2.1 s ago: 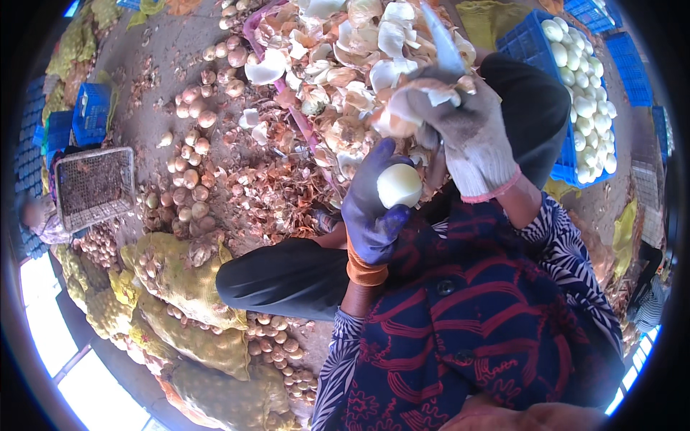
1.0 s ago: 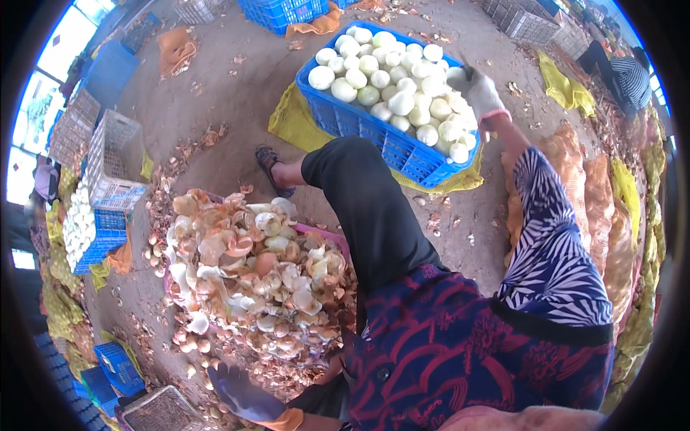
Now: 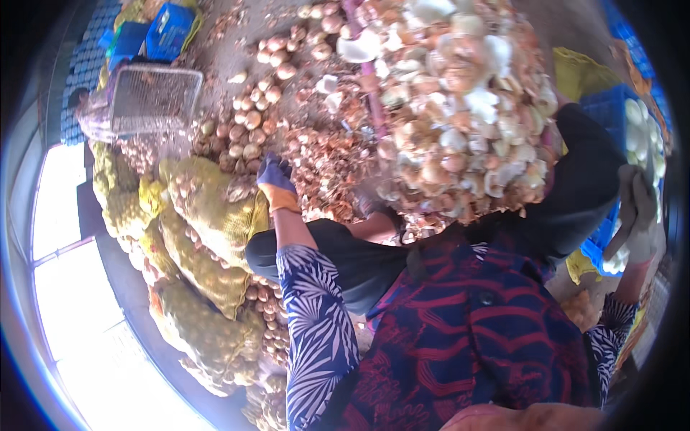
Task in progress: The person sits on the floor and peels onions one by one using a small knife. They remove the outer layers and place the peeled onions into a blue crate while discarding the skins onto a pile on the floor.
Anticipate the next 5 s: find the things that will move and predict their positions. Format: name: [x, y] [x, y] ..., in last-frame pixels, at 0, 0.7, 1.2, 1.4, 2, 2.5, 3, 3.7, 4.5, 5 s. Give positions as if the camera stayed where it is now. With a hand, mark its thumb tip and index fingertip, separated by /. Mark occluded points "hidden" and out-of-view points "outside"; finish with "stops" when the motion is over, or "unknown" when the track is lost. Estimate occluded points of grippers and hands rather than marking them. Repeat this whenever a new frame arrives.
small knife: [629, 194] [516, 175] [512, 186] [492, 189] [444, 197] [429, 208] [435, 205] [451, 208] [511, 165] [487, 159]
onion: hidden hidden [325, 145] [307, 135] [373, 178] [429, 204] [430, 199] [447, 205] [459, 197] [452, 201]
left hand: [269, 152]/[273, 154] [381, 134]/[376, 121] [330, 149]/[326, 142] [302, 125]/[305, 127] [391, 192]/[378, 157] [440, 221]/[431, 179] [446, 215]/[430, 174] [460, 222]/[452, 178] [456, 207]/[457, 163] [466, 218]/[439, 166]
right hand: [643, 181]/[632, 171] [494, 193]/[505, 205] [497, 215]/[494, 212] [491, 204]/[484, 202] [464, 206]/[462, 192] [457, 219]/[455, 201] [462, 219]/[453, 188] [478, 225]/[474, 201] [502, 198]/[498, 180] [469, 183]/[472, 175]

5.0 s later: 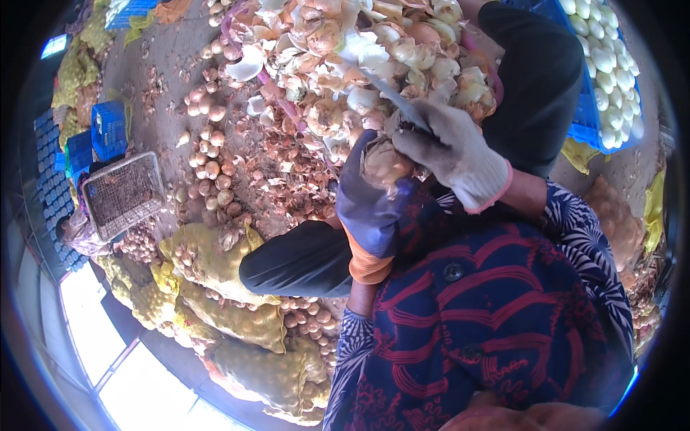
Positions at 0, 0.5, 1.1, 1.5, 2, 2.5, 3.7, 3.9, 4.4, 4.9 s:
small knife: [401, 103] [397, 167] [401, 163] [367, 154] [355, 207] [409, 183] [402, 163] [423, 154] [407, 167] [385, 147]
onion: [386, 165] [379, 170] [372, 175] [384, 179] [384, 178] [384, 176] [364, 170] [388, 183] [388, 188] [366, 166]
left hand: [407, 174]/[359, 136] [395, 183]/[363, 138] [385, 184]/[356, 144] [393, 187]/[370, 145] [409, 189]/[396, 156] [408, 201]/[376, 147] [382, 178]/[357, 153] [393, 194]/[373, 151] [399, 207]/[390, 166] [384, 172]/[359, 147]
right hand: [393, 138]/[396, 128] [427, 172]/[416, 156] [417, 172]/[393, 145] [417, 155]/[402, 129] [398, 198]/[370, 178] [441, 183]/[439, 164] [445, 176]/[444, 159] [456, 152]/[469, 137] [396, 179]/[397, 165] [381, 165]/[374, 146]

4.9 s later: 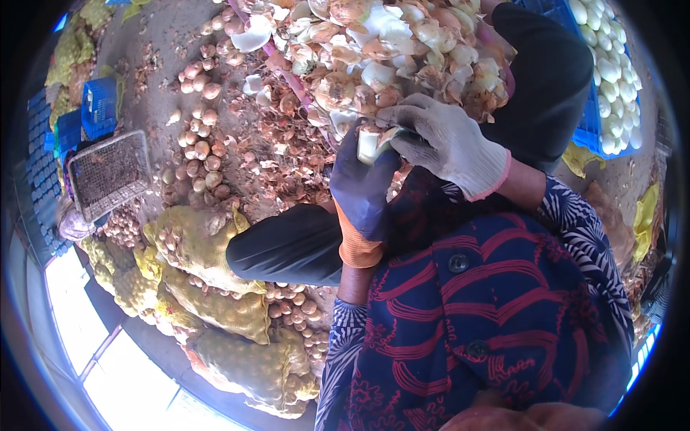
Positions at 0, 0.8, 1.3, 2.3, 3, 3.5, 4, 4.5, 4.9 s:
small knife: [397, 127] [395, 92] [403, 73] [409, 58] outside [550, 45] [590, 113] hidden hidden
onion: [374, 147] [377, 149] [396, 159] [367, 126] [378, 158] [365, 140] [568, 95] hidden hidden
piece of onion skin: hidden hidden [398, 111] [417, 106] [438, 10] hidden hidden hidden hidden
left hand: [393, 154]/[366, 127] [390, 160]/[373, 134] [418, 162]/[380, 127] [393, 145]/[366, 115] [343, 143]/[377, 112] [305, 135]/[354, 92] [417, 71]/[436, 45] [398, 76]/[407, 53] [313, 114]/[327, 71]
right hand: [392, 145]/[385, 125] [390, 135]/[385, 124] [390, 119]/[394, 109] [388, 118]/[389, 91] outside [431, 69]/[398, 3] [556, 116]/[572, 63] unknown

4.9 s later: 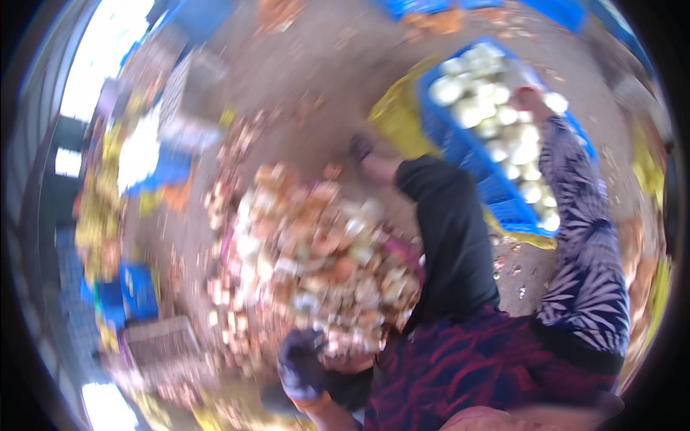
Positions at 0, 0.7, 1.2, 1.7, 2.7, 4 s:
small knife: hidden hidden [326, 340] [357, 323] [339, 331] [379, 293]
onion: hidden hidden hidden [290, 390] [349, 353] [347, 363]
left hand: [286, 363]/[292, 329] [247, 395]/[245, 385] [343, 374]/[329, 377] [295, 387]/[286, 388] [366, 360]/[332, 341] [343, 376]/[348, 342]
right hand: [502, 80]/[504, 69] [367, 282]/[388, 270] [332, 355]/[346, 340] [365, 337]/[374, 334] [343, 360]/[354, 347] [380, 305]/[373, 299]

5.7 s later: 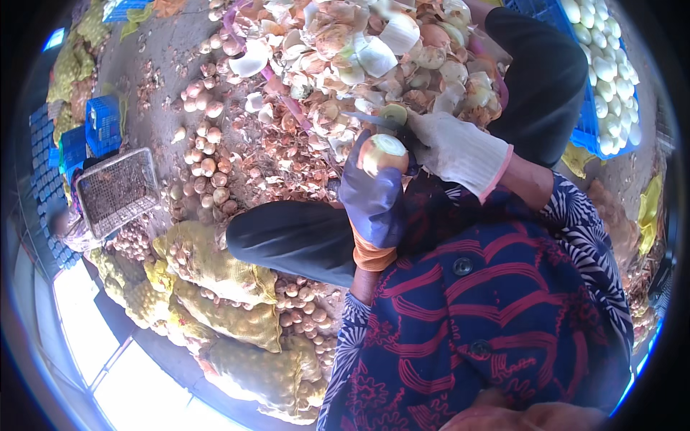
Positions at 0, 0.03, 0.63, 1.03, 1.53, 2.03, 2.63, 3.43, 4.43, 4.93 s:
small knife: [377, 122] [379, 121] [402, 175] [410, 168] [425, 154] [418, 174] [421, 91] [421, 113] [451, 60] [372, 167]
onion: [383, 157] [381, 155] [374, 184] [369, 174] [393, 179] [402, 193] [379, 186] [389, 165] [391, 209] [382, 175]
piece of onion skin: hidden hidden hidden hidden hidden hidden [400, 144] [431, 155] [441, 124] hidden
left hand: [397, 166]/[371, 133] [395, 164]/[369, 131] [392, 201]/[372, 154] [382, 182]/[361, 144] [408, 197]/[384, 153] [413, 218]/[402, 155] [379, 203]/[368, 148] [400, 187]/[369, 141] [372, 240]/[391, 168] [387, 190]/[381, 164]
right hand: [412, 153]/[394, 123] [410, 154]/[391, 124] [444, 175]/[446, 157] [456, 173]/[447, 154] [446, 161]/[460, 147] [416, 187]/[412, 173] [409, 130]/[409, 135] [403, 166]/[398, 137] [442, 130]/[428, 118] [395, 185]/[382, 155]

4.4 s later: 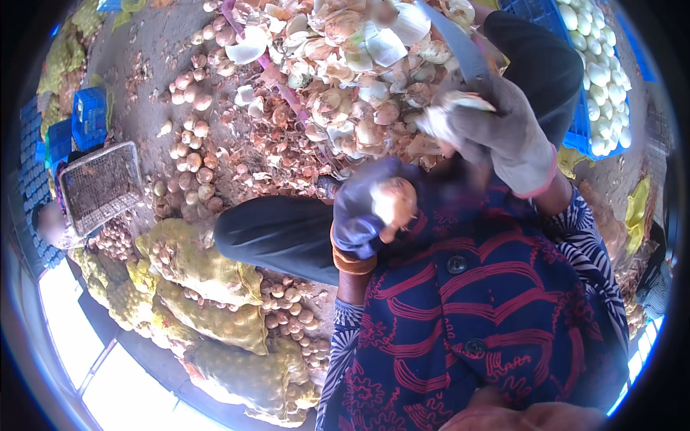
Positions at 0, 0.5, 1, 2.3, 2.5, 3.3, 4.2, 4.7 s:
small knife: [464, 52] [373, 159] [401, 116] [485, 57] [449, 77] [617, 129] hidden hidden
onion: [394, 201] [381, 169] [382, 161] [387, 190] [381, 187] [600, 130] hidden hidden
piece of onion skin: hidden hidden [379, 124] [413, 137] hidden hidden hidden hidden
left hand: [375, 233]/[393, 160] [385, 184]/[380, 157] [394, 172]/[380, 149] [409, 206]/[367, 143] [412, 198]/[351, 133] [477, 122]/[467, 55] [217, 95]/[180, 77] [207, 88]/[179, 78]
right hand: [453, 119]/[436, 109] [396, 178]/[383, 146] [401, 150]/[403, 143] [439, 120]/[425, 108] [441, 106]/[436, 48] [609, 127]/[604, 115] [618, 39]/[620, 51] [608, 23]/[610, 33]

